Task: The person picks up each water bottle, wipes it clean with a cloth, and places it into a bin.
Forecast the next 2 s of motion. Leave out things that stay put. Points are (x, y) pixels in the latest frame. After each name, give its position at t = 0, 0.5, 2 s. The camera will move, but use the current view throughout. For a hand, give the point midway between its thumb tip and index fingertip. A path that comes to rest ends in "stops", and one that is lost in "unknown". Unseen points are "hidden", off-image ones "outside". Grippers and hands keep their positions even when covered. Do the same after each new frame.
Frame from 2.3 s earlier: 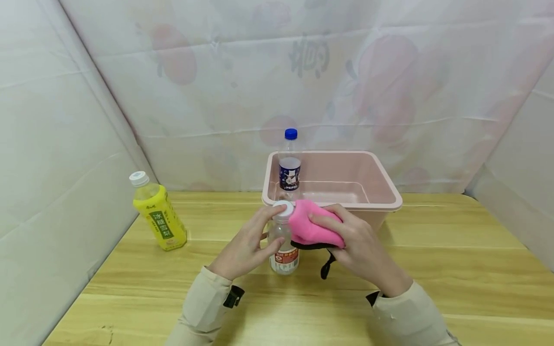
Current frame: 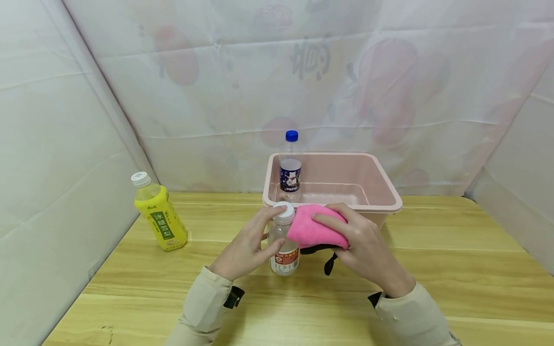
clear bottle with white cap and red-white label: (284, 243) (284, 243) (279, 202)
pink cloth with black trim: (315, 229) (320, 234) (334, 245)
left hand: (293, 225) (292, 226) (252, 193)
right hand: (336, 230) (339, 234) (353, 241)

